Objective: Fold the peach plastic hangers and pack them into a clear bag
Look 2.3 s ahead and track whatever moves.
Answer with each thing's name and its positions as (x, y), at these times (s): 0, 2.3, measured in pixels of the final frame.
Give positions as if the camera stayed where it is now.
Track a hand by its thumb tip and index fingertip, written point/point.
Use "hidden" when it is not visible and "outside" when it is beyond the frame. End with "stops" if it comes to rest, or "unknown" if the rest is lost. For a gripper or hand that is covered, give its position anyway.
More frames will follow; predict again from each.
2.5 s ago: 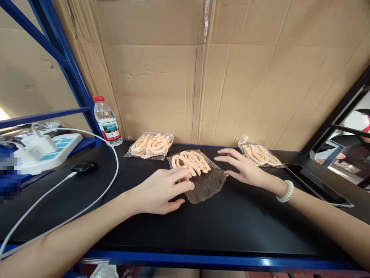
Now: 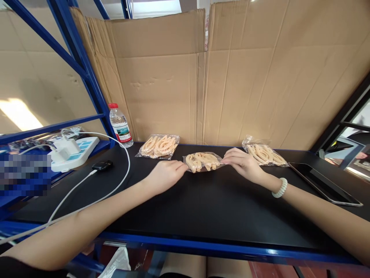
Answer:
clear bag of folded peach hangers: (202, 161) (159, 143)
left hand: (185, 170)/(186, 173) (147, 125)/(145, 124)
right hand: (228, 162)/(220, 165) (180, 131)/(182, 133)

